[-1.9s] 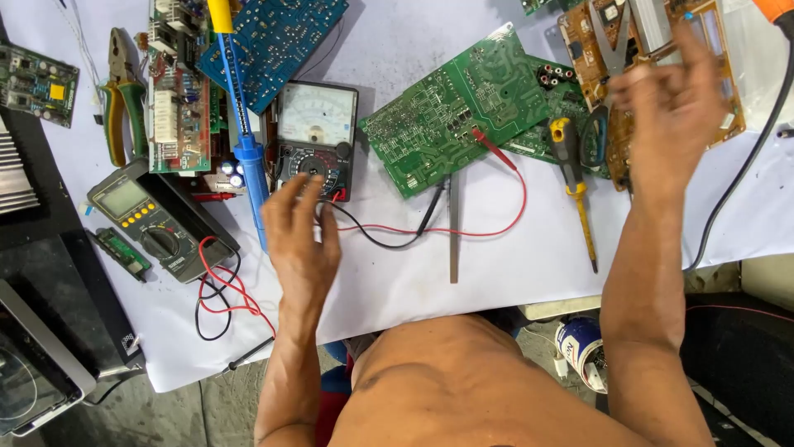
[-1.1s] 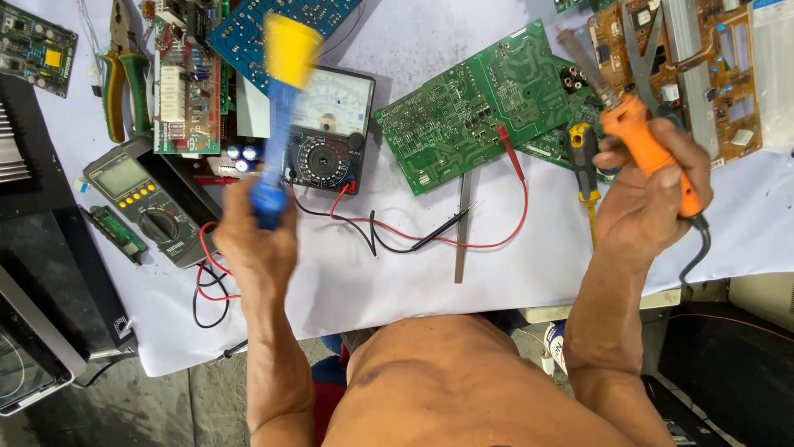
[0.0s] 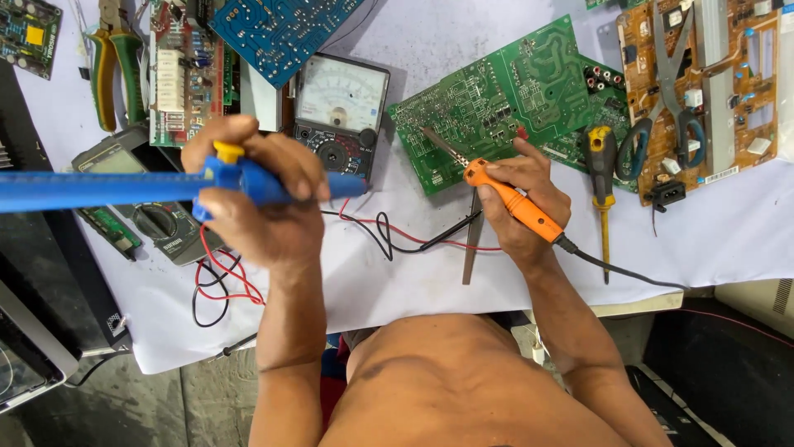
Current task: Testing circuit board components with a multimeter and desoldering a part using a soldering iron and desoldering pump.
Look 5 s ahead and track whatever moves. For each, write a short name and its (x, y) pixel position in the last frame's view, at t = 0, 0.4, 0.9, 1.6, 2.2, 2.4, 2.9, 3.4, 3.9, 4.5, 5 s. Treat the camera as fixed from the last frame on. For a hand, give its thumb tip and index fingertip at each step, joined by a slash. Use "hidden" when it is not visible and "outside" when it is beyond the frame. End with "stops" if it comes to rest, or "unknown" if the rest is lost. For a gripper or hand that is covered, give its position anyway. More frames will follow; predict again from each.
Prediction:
blue desoldering pump with yellow cap: (233, 186) (298, 89) (314, 87) (452, 251) (363, 188) (266, 95) (312, 66) (432, 184) (461, 246) (245, 86) (308, 70)
orange soldering iron: (499, 190) (488, 187) (487, 182) (494, 203) (572, 156) (496, 180) (499, 176) (759, 153) (486, 219) (495, 180) (485, 177)
left hand: (211, 197)/(248, 131) (265, 122)/(304, 38) (295, 123)/(327, 54) (449, 252)/(447, 233) (397, 220)/(400, 175) (218, 130)/(285, 40) (292, 96)/(317, 28) (446, 198)/(437, 159) (463, 253)/(459, 252) (213, 117)/(257, 42) (296, 105)/(317, 49)
right hand: (483, 185)/(492, 171) (477, 184)/(485, 172) (473, 178)/(484, 169) (503, 242)/(492, 190) (571, 166)/(578, 142) (485, 177)/(491, 165) (486, 173)/(491, 160) (779, 226)/(788, 155) (493, 256)/(477, 210) (484, 176)/(489, 161) (469, 175)/(476, 161)

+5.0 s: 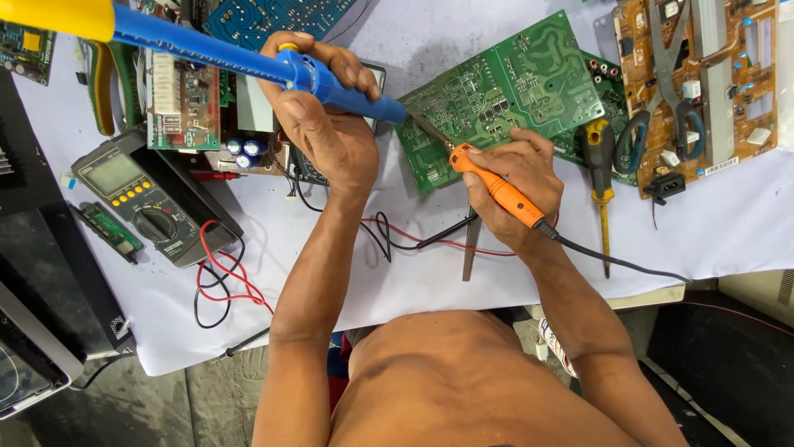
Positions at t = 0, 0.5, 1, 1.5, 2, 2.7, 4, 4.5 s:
blue desoldering pump with yellow cap: (301, 71) (428, 195) (450, 219) (373, 182) (270, 72) (305, 83) (240, 90) (308, 79)
orange soldering iron: (481, 174) (735, 131) (512, 175) (605, 139) (479, 174) (475, 173) (489, 183) (483, 179)
left hand: (290, 106)/(310, 50) (448, 214)/(421, 169) (426, 223)/(432, 198) (405, 206)/(401, 174) (250, 104)/(276, 39) (309, 120)/(310, 56) (196, 133)/(253, 41) (303, 113)/(323, 54)
right hand: (466, 172)/(472, 158) (782, 188)/(773, 110) (528, 215)/(510, 159) (603, 148)/(620, 122) (467, 178)/(470, 161) (464, 174)/(466, 155) (475, 185)/(479, 169) (470, 181)/(474, 161)

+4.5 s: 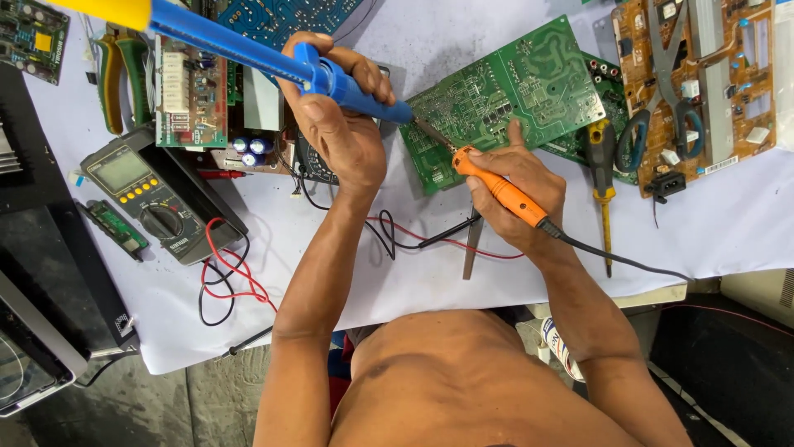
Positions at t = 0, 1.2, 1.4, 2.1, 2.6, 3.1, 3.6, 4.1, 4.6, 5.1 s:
blue desoldering pump with yellow cap: (315, 73) (332, 125) (247, 54) (244, 59) (468, 243) (327, 102) (286, 23) (278, 77) (485, 248) (305, 62)
orange soldering iron: (484, 175) (511, 154) (481, 162) (521, 152) (487, 198) (501, 160) (483, 158) (552, 157) (517, 204) (508, 156)
left hand: (310, 106)/(329, 50) (391, 151)/(368, 94) (215, 82)/(241, 3) (250, 94)/(250, 22) (460, 250)/(470, 232) (363, 128)/(361, 37) (271, 66)/outside (264, 76)/(290, 35) (475, 250)/(480, 244) (278, 94)/(313, 19)
right hand: (471, 177)/(476, 158) (499, 160)/(509, 135) (466, 166)/(471, 148) (515, 163)/(522, 133) (498, 236)/(483, 182) (490, 161)/(496, 138) (469, 159)/(476, 140) (545, 167)/(558, 146) (530, 255)/(517, 190) (497, 163)/(507, 136)

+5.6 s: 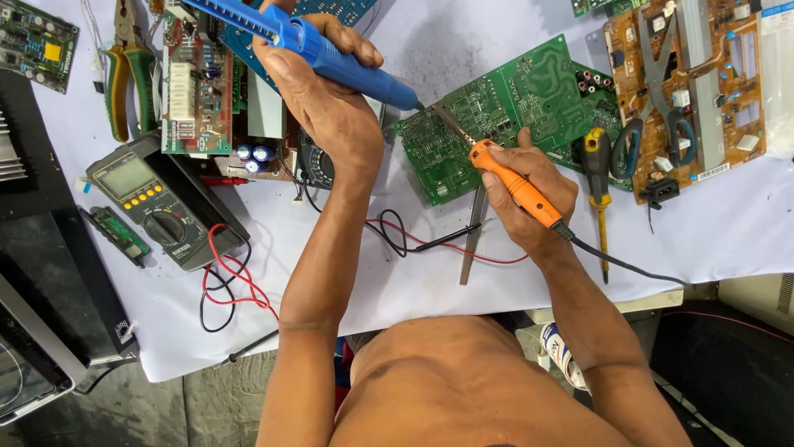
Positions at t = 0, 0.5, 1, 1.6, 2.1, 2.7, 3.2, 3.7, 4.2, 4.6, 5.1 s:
blue desoldering pump with yellow cap: (285, 32) (308, 24) (331, 41) (471, 242) (359, 130) (326, 35) (360, 33) (445, 229) (426, 226) (260, 61) (324, 33)
orange soldering iron: (500, 170) (497, 169) (495, 168) (515, 198) (534, 164) (505, 167) (502, 166) (667, 141) (611, 146) (517, 167) (510, 169)
left hand: (280, 70)/(282, 7) (301, 61)/(317, 10) (326, 67)/(334, 18) (463, 244)/(464, 235) (391, 160)/(393, 105) (313, 74)/(332, 10) (360, 73)/(372, 14) (454, 247)/(448, 218) (412, 245)/(430, 216) (216, 92)/(272, 11) (317, 65)/(347, 12)
right hand: (488, 177)/(498, 152) (484, 171)/(493, 150) (481, 171)/(491, 148) (522, 241)/(513, 184) (523, 165)/(534, 142) (493, 168)/(502, 149) (487, 167)/(495, 148) (688, 185)/(700, 128) (614, 158)/(620, 123) (505, 171)/(514, 148) (498, 172)/(506, 151)

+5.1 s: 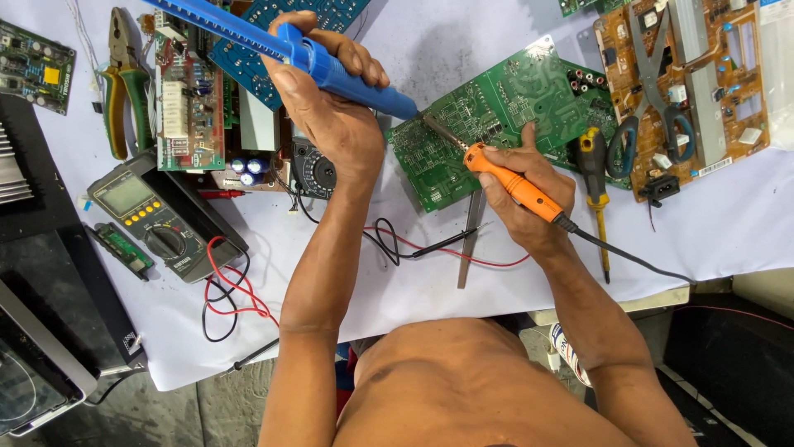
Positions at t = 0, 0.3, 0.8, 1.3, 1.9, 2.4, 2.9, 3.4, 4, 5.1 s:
blue desoldering pump with yellow cap: (293, 51) (270, 79) (463, 250) (346, 151) (246, 75) (289, 65) (439, 240) (385, 231) (222, 104) (410, 203)
orange soldering iron: (496, 173) (544, 165) (481, 211) (510, 181) (481, 184) (477, 182) (583, 149) (588, 144) (474, 194) (718, 140)
left hand: (287, 83)/(316, 29) (248, 123)/(287, 47) (462, 252)/(467, 238) (396, 183)/(377, 129) (218, 112)/(257, 43) (282, 95)/(298, 42) (426, 254)/(434, 232) (380, 250)/(399, 226) (194, 135)/(235, 71) (425, 224)/(416, 184)
right hand: (485, 176)/(491, 154) (543, 174)/(550, 147) (492, 245)/(477, 194) (493, 188)/(504, 162) (470, 188)/(474, 168) (466, 186)/(470, 165) (603, 191)/(591, 131) (596, 160)/(599, 119) (463, 197)/(466, 178) (721, 195)/(746, 117)

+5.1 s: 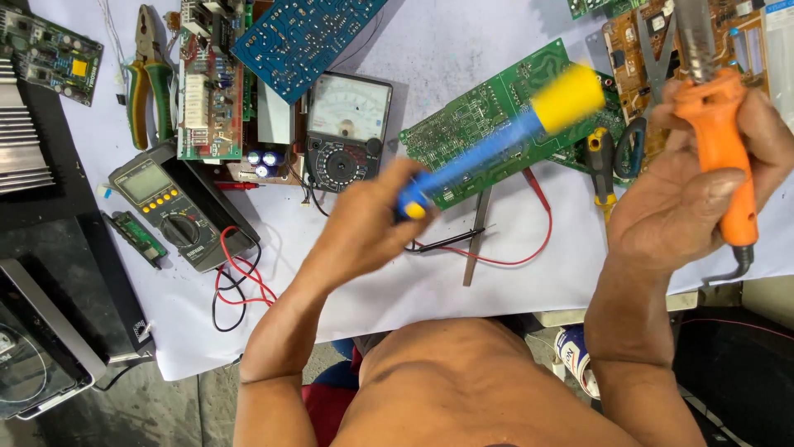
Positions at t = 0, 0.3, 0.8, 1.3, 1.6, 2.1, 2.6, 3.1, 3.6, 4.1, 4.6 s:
blue desoldering pump with yellow cap: (419, 196) (470, 258) (335, 148) (290, 61) (326, 65) (439, 217) (453, 238) (270, 44) (317, 40) (371, 135) (467, 248)
orange soldering iron: (717, 130) (484, 209) (510, 180) (488, 180) (486, 176) (718, 140) (622, 163) (503, 176) (502, 173) (730, 152) (500, 202)
left hand: (433, 217)/(425, 178) (464, 271)/(470, 249) (391, 169)/(369, 115) (265, 87)/(303, 31) (316, 92)/(335, 41) (444, 241)/(442, 204) (432, 251)/(448, 231) (238, 71)/(287, 12) (304, 66)/(328, 14) (425, 137)/(398, 118) (470, 256)/(471, 235)
right hand: (721, 182)/(744, 109) (504, 248)/(482, 190) (496, 184)/(507, 163) (478, 183)/(486, 161) (474, 181)/(481, 159) (727, 194)/(749, 122) (635, 196)/(641, 148) (494, 182)/(500, 158) (491, 179)/(499, 157) (731, 185)/(761, 136) (505, 229)/(497, 183)

